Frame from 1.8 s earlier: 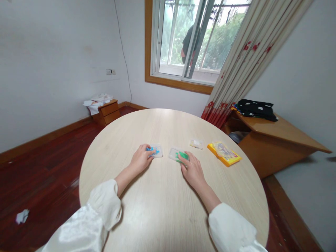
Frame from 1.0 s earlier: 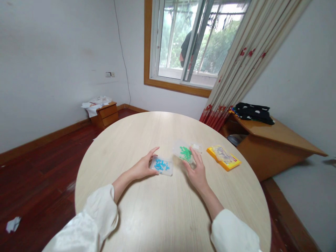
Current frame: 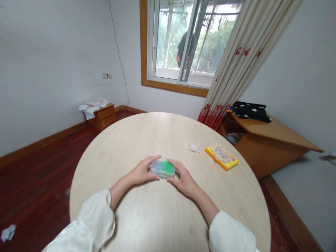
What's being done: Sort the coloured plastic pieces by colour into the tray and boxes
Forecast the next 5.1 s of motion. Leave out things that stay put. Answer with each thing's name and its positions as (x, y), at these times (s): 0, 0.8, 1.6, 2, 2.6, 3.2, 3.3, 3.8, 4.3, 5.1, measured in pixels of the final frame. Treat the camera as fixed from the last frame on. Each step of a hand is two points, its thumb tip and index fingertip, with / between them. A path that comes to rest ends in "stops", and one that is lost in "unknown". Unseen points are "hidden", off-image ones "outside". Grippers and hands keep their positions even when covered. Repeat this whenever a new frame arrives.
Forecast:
clear plastic box for blue pieces: (162, 173) (163, 174) (162, 175) (163, 174) (224, 153) (227, 156) stops
clear plastic box for green pieces: (163, 168) (163, 168) (162, 171) (164, 170) (227, 149) (232, 153) stops
clear plastic box for cream pieces: (222, 153) (220, 152) (163, 165) (164, 165) (229, 144) (232, 148) stops
small clear box with white label: (193, 148) (193, 148) (193, 148) (193, 148) (193, 148) (193, 148) (193, 148) (194, 151) (217, 140) (236, 143)
left hand: (160, 178)/(161, 157) (159, 178)/(161, 157) (160, 178)/(158, 150) (160, 177)/(156, 148) (157, 169)/(157, 153) (155, 159)/(154, 162) (155, 159)/(154, 162) (154, 160)/(154, 162) (153, 159)/(153, 162) (148, 154)/(149, 153)
right hand: (169, 179)/(167, 160) (214, 154)/(222, 149) (169, 182)/(165, 164) (170, 180)/(166, 162) (220, 152)/(230, 143) (225, 152)/(247, 143) (214, 152)/(220, 142) (194, 154)/(193, 149) (214, 146)/(214, 140) (187, 155)/(184, 151)

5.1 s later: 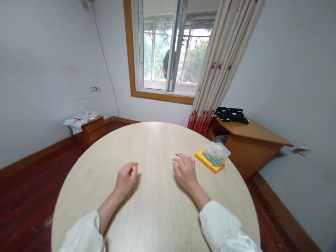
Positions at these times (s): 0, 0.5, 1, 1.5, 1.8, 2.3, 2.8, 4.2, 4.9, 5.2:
clear plastic box for blue pieces: (213, 160) (213, 160) (213, 160) (213, 160) (213, 160) (204, 155) (182, 150) (172, 150) stops
clear plastic box for green pieces: (215, 157) (215, 157) (215, 157) (215, 157) (214, 156) (206, 151) (183, 147) (173, 147) stops
clear plastic box for cream pieces: (216, 152) (216, 152) (216, 152) (216, 152) (216, 152) (208, 147) (184, 143) (173, 143) stops
small clear box with white label: (218, 148) (218, 148) (218, 148) (218, 148) (218, 147) (210, 144) (186, 140) (144, 173) (146, 182) (147, 185)
flat yellow tray with picture label: (210, 162) (210, 162) (210, 162) (210, 162) (208, 163) (201, 158) (179, 153) (169, 153) stops
right hand: (176, 163)/(174, 159) (159, 180)/(162, 167) (160, 180)/(162, 167) (234, 164)/(241, 162) (228, 162)/(230, 158) (211, 159)/(209, 154) (189, 153)/(186, 148) (149, 181)/(143, 171) (158, 186)/(153, 176) (160, 184)/(155, 180)

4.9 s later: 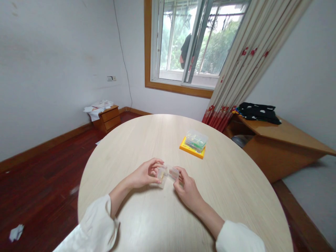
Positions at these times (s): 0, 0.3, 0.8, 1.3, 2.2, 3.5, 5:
clear plastic box for cream pieces: (196, 138) (196, 138) (196, 138) (196, 138) (196, 138) (197, 138) (157, 165)
small clear box with white label: (165, 175) (166, 178) (167, 177) (167, 179) (158, 161) (144, 151) (144, 151)
left hand: (162, 185)/(165, 165) (161, 191)/(167, 175) (155, 186)/(170, 175) (154, 182)/(170, 179) (158, 169)/(155, 158) (141, 151)/(139, 157) (162, 176)/(159, 158)
right hand: (177, 181)/(172, 170) (179, 180)/(174, 175) (183, 179)/(174, 175) (181, 180)/(173, 179) (181, 173)/(180, 161) (195, 143)/(205, 137) (163, 175)/(162, 158)

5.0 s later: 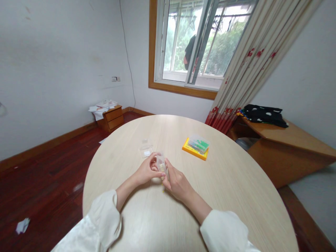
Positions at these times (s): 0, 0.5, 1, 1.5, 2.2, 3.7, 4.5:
clear plastic box for cream pieces: (161, 165) (161, 165) (162, 165) (164, 165) (165, 173) (166, 166) (176, 160)
right hand: (166, 175)/(165, 158) (166, 176)/(165, 158) (166, 176)/(164, 159) (171, 174)/(168, 159) (183, 176)/(176, 171) (184, 168)/(185, 161) (177, 163)/(177, 166)

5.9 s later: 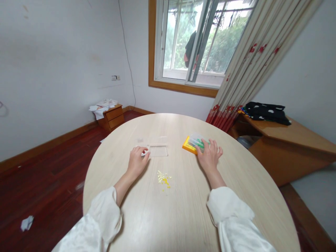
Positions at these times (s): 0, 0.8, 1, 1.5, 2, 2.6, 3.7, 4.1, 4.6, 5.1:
clear plastic box for green pieces: (198, 142) (162, 164) (160, 165) (164, 168) (171, 168) (175, 177) (180, 165) (181, 154) (176, 149) (170, 150)
green plastic pieces: hidden hidden hidden (164, 171) (173, 170) (173, 175) (174, 185) stops
left hand: (148, 153)/(148, 152) (163, 172)/(164, 155) (165, 173)/(162, 159) (161, 180)/(167, 157) (163, 170)/(167, 158) (164, 170)/(167, 166) (165, 167)/(166, 160) (148, 155)/(152, 153) (149, 158)/(153, 153) (145, 156)/(149, 154)
right hand: (198, 146)/(202, 142) (163, 172)/(163, 161) (164, 173)/(162, 162) (170, 169)/(167, 159) (181, 168)/(176, 163) (183, 175)/(180, 176) (191, 158)/(188, 158) (192, 151)/(194, 147) (179, 157)/(177, 156) (179, 155)/(175, 151)

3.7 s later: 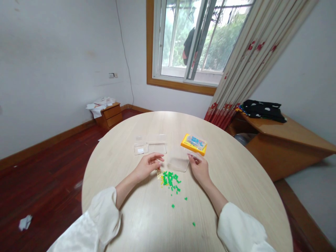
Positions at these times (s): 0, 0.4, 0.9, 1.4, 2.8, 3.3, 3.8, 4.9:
clear plastic box for blue pieces: (196, 142) (196, 142) (196, 142) (196, 142) (164, 163) (166, 167) (166, 167) (178, 178)
clear plastic box for green pieces: (178, 162) (179, 152) (174, 146) (169, 148) stops
clear plastic box for cream pieces: (158, 147) (158, 147) (156, 147) (151, 147) stops
small clear box with white label: (141, 148) (141, 148) (140, 144) (135, 145) (134, 148) stops
blue plastic pieces: hidden hidden hidden hidden hidden (167, 169) (168, 169) (175, 186)
left hand: (163, 164)/(164, 158) (147, 153)/(151, 151) (148, 155)/(152, 151) (144, 154)/(147, 152) (168, 169)/(163, 158) (169, 176)/(167, 162) (164, 174)/(169, 155) (171, 181)/(180, 175)
right hand: (189, 155)/(187, 156) (191, 148)/(192, 144) (177, 154)/(175, 154) (178, 152)/(173, 148) (167, 171)/(166, 160) (181, 166)/(173, 162) (190, 167)/(186, 164) (205, 178)/(198, 177)

